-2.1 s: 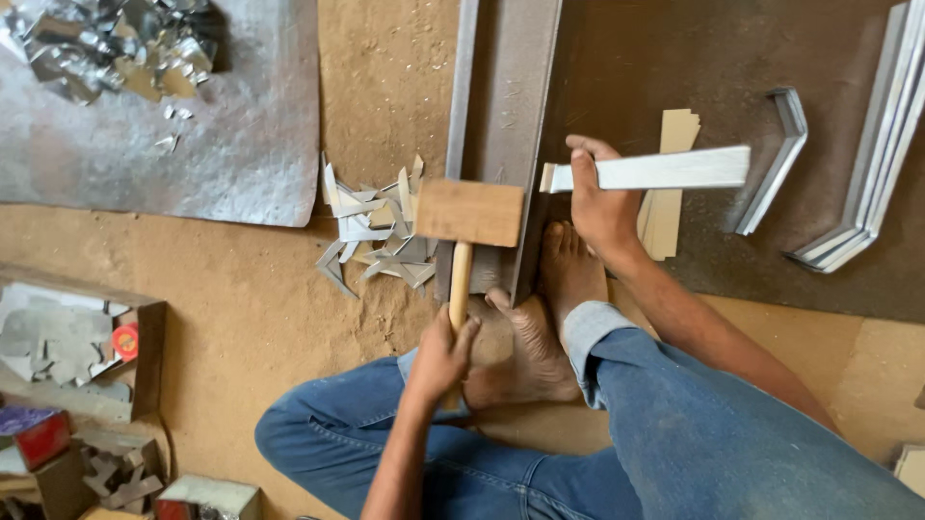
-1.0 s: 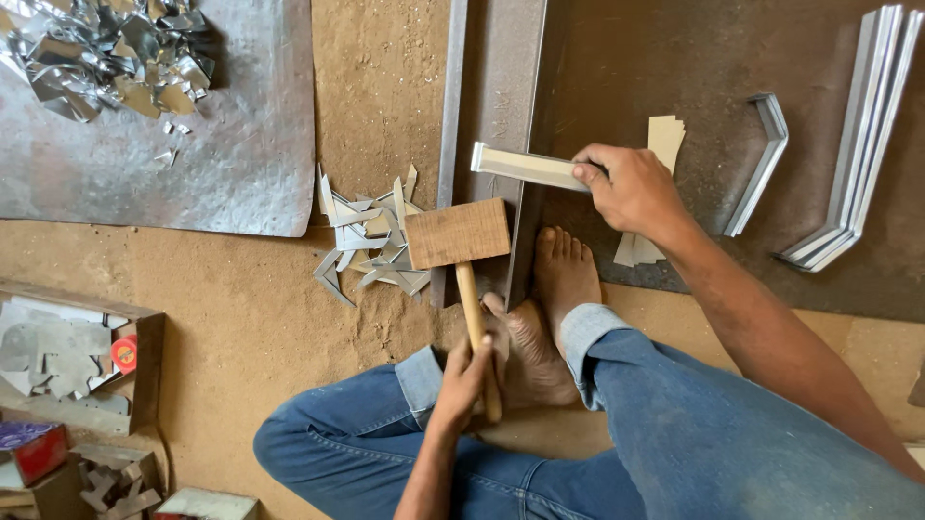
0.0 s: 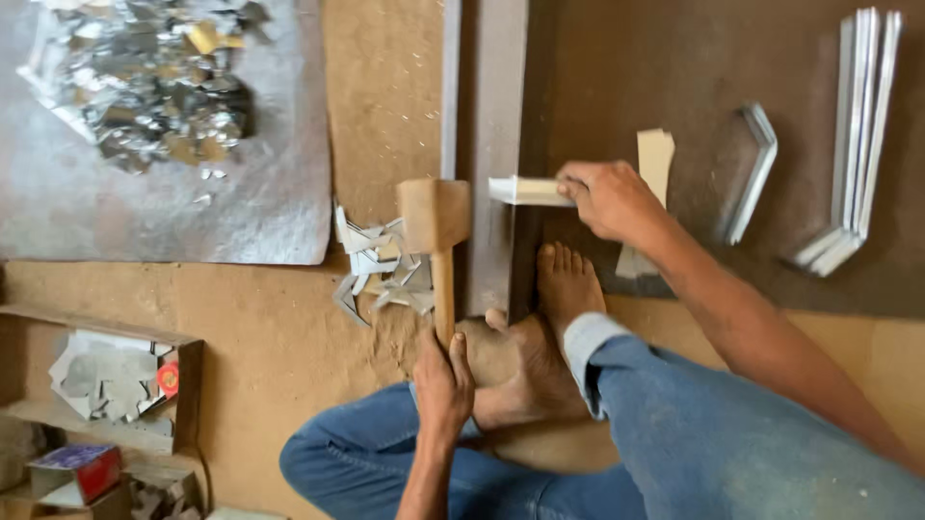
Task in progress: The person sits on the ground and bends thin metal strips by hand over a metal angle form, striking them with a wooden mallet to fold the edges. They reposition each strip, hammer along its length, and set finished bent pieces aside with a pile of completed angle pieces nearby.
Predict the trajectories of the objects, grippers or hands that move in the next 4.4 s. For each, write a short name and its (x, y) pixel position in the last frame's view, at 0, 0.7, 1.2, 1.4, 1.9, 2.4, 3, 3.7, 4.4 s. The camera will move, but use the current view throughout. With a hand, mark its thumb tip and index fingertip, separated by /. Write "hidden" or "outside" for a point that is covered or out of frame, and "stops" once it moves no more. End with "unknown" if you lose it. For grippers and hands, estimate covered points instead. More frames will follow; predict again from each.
wooden mallet: (435, 218) (460, 253) stops
bent metal strip: (538, 192) (575, 242) (630, 230) (643, 224) (620, 256) (776, 168) (774, 151) (770, 167) (770, 167)
beige and silver metal strip: hidden hidden hidden hidden hidden hidden hidden (668, 201) (613, 212)
stack of flat beige metal strips: (652, 176) (652, 176) (652, 176) (652, 176) (652, 176) (652, 176) (652, 176) (645, 194) (645, 171)
left hand: (458, 331)/(448, 327) (518, 275)/(520, 263) (592, 279)/(605, 282) (594, 278)/(595, 267) (592, 276)/(591, 246) (558, 303)/(543, 273) (558, 301)/(546, 272) (590, 296)/(576, 271) (622, 264)/(625, 259)
right hand: (561, 183)/(560, 182) (671, 221)/(617, 221) (617, 251)/(610, 248) (645, 229)/(652, 221) (647, 265)/(646, 253) (793, 140)/(805, 131) (766, 145)/(814, 120) (652, 209)/(663, 205) (635, 208)/(626, 216)

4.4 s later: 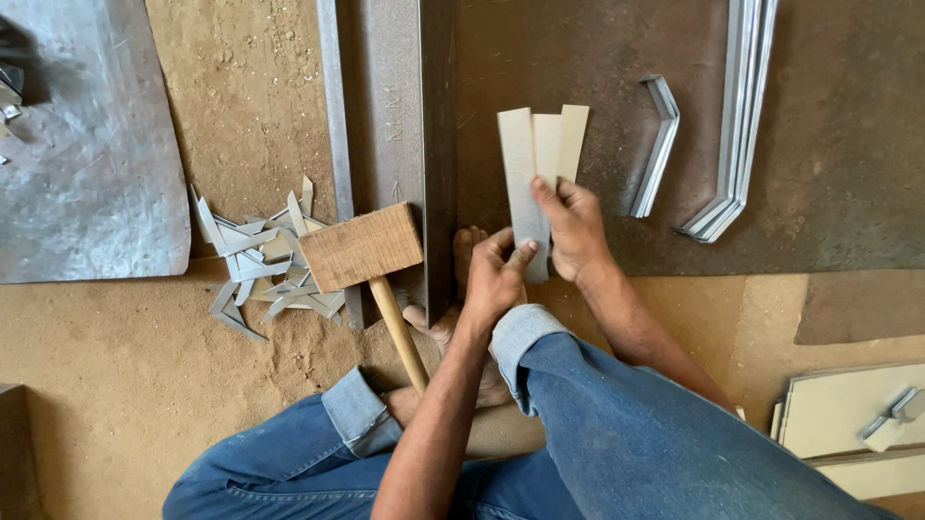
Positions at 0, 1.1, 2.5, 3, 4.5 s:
wooden mallet: (361, 250) (361, 250) (361, 250) (370, 239) (274, 293)
beige and silver metal strip: (522, 188) (499, 195) (451, 167) (452, 126) (438, 196)
stack of flat beige metal strips: (561, 156) (571, 176) stops
left hand: (533, 241)/(536, 235) (513, 236)/(512, 225) (458, 265)/(469, 274) (424, 334)/(407, 318) (389, 380)/(384, 382)
right hand: (542, 183)/(535, 190) (573, 164)/(584, 150) (453, 188)/(457, 195) (443, 144)/(445, 138) (439, 222)/(442, 210)

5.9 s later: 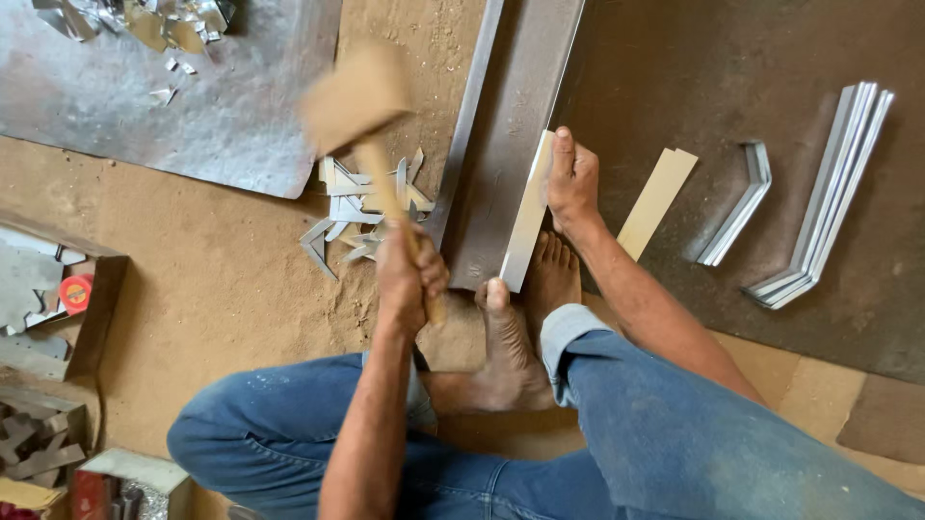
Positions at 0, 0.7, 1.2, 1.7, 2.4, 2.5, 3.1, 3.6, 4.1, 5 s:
wooden mallet: (357, 101) (147, 335) (64, 475) (470, 178) (434, 140) (450, 203) (448, 238) (449, 245) (171, 359) (414, 203)
beige and silver metal strip: (529, 211) (536, 209) (549, 164) (553, 159) (549, 161) (550, 164) (514, 192) (598, 130) (551, 118) (545, 120)
left hand: (402, 228)/(431, 238) (352, 370)/(371, 355) (284, 434)/(324, 385) (411, 287)/(426, 296) (441, 264)/(437, 269) (442, 309)/(440, 299) (505, 278)/(503, 259) (464, 314)/(436, 286) (401, 373)/(383, 342) (433, 308)/(425, 303)
right hand: (562, 131)/(556, 171) (563, 150)/(555, 186) (560, 146)/(554, 182) (567, 132)/(565, 170) (563, 133)/(563, 171) (556, 136)/(563, 174) (548, 217)/(559, 179) (565, 187)/(563, 186) (536, 172)/(533, 175) (530, 169)/(529, 177)

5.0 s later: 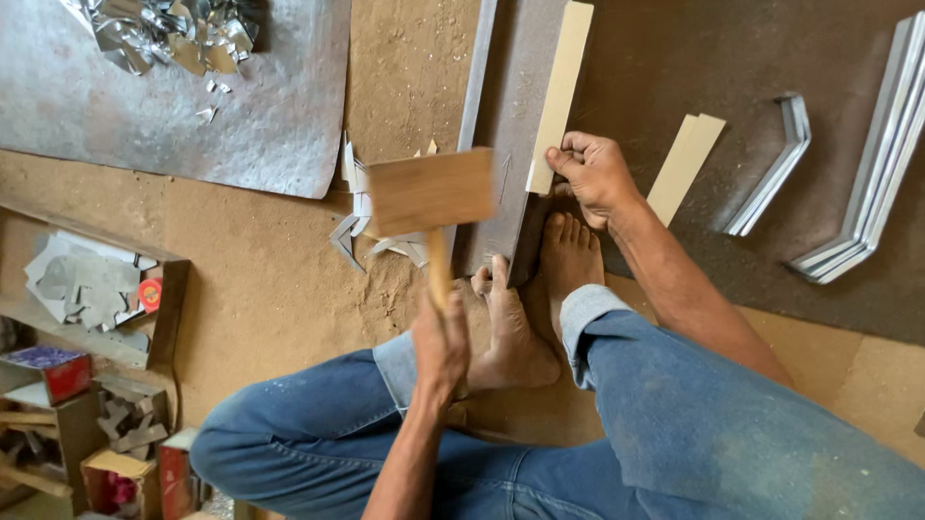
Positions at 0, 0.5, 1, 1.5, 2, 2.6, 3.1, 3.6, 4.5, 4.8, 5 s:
wooden mallet: (431, 194) (343, 220) (416, 216) (480, 160) (500, 109) (276, 164) (432, 168) (169, 314) (127, 452) (411, 225) (477, 240)
beige and silver metal strip: (559, 98) (551, 131) (543, 189) (543, 195) (545, 198) (546, 192) (548, 191) (549, 191) (565, 132) stops
left hand: (454, 295)/(448, 292) (418, 309)/(419, 313) (456, 320)/(450, 317) (473, 268)/(465, 269) (490, 246)/(472, 253) (416, 245)/(433, 244) (461, 295)/(455, 295) (364, 338)/(393, 322) (331, 375)/(363, 347) (439, 331)/(435, 333) (475, 346)/(465, 346)
right hand: (547, 151)/(548, 159) (538, 185)/(542, 196) (559, 175)/(555, 198) (574, 111)/(571, 152) (575, 108)/(555, 139) (578, 108)/(572, 151) (575, 102)/(568, 144) (578, 105)/(575, 146) (579, 99)/(579, 144) (571, 102)/(575, 139) (540, 133)/(580, 117)

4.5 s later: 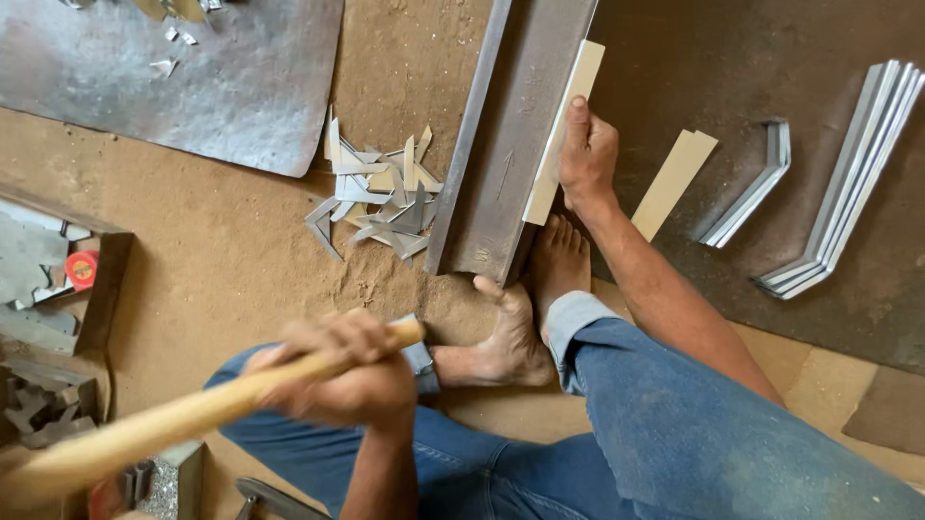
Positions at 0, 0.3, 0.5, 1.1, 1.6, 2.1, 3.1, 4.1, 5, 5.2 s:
wooden mallet: (72, 462) (393, 212) (461, 234) (426, 214) (423, 271) (368, 233) (495, 151) (462, 220) (280, 269) (355, 289)
beige and silver metal strip: (561, 133) (559, 136) (563, 139) (559, 131) (547, 127) (531, 184) (528, 189) (534, 184) (609, 197) (610, 199)
left hand: (314, 373)/(347, 343) (416, 324)/(410, 325) (452, 341)/(440, 340) (443, 347)/(429, 330) (467, 336)/(450, 333) (435, 366)/(426, 360) (479, 288)/(462, 282) (454, 358)/(438, 355) (425, 361)/(413, 356) (459, 321)/(459, 335)
right hand: (580, 102)/(573, 146) (572, 104)/(569, 140) (539, 131)/(577, 119) (554, 123)/(571, 109) (541, 116)/(558, 101) (525, 179)/(541, 175) (510, 209)/(525, 234) (545, 107)/(563, 141) (565, 181)/(561, 169) (563, 183)/(561, 170)

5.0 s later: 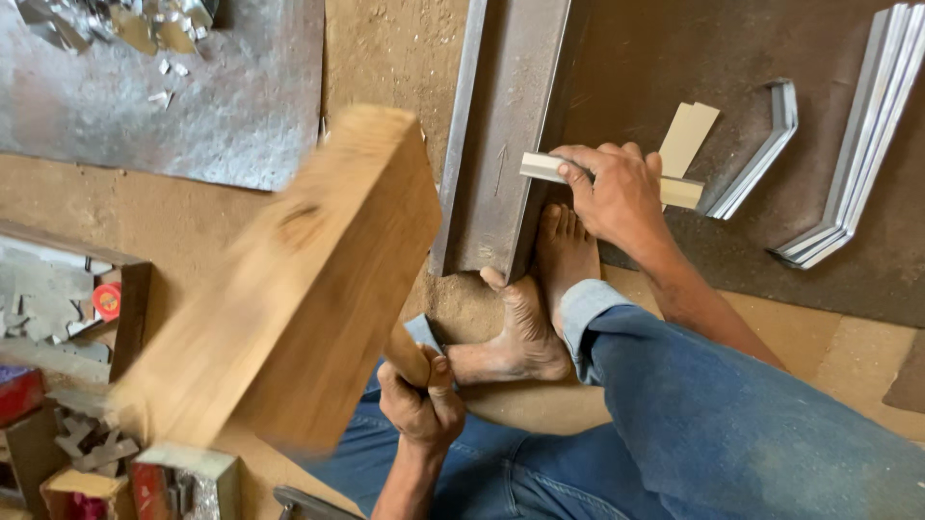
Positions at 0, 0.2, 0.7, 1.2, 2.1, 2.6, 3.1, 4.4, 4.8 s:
wooden mallet: (289, 282) (363, 295) (473, 163) (207, 234) (468, 195) (468, 195) (448, 187) (463, 202) (458, 210)
beige and silver metal strip: (610, 179) (611, 181) (611, 182) (611, 183) (604, 244) (644, 222) (644, 145) (526, 248) (545, 141)
left hand: (438, 360)/(426, 356) (468, 318)/(469, 331) (463, 330)/(450, 323) (351, 291)/(380, 279) (512, 223)/(520, 210) (514, 228)/(514, 224) (457, 310)/(451, 307) (474, 242)/(490, 246) (488, 314)/(492, 317)
right hand: (563, 167)/(558, 155) (561, 169)/(558, 156) (559, 170)/(558, 158) (558, 172)/(557, 159) (641, 206)/(602, 189) (571, 187)/(562, 170) (576, 113)/(570, 99) (568, 249)/(566, 239) (585, 148)/(581, 150)

